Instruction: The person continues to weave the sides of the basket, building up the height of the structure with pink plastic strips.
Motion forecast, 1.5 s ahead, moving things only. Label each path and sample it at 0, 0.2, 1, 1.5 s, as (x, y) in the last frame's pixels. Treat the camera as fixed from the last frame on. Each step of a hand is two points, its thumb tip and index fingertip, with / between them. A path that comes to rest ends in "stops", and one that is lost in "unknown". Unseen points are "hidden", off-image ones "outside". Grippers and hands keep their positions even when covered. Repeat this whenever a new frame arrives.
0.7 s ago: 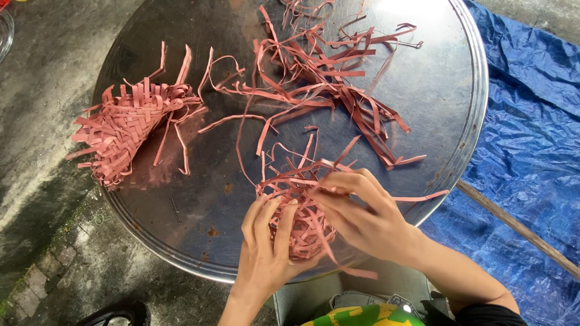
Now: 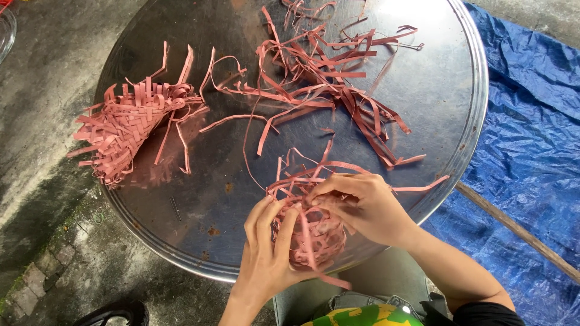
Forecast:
left hand: (335, 269)/(295, 211) (338, 281)/(291, 207) (334, 267)/(301, 210) (333, 269)/(297, 212)
right hand: (316, 202)/(311, 201) (324, 202)/(324, 205) (312, 212)/(305, 210) (321, 214)/(316, 218)

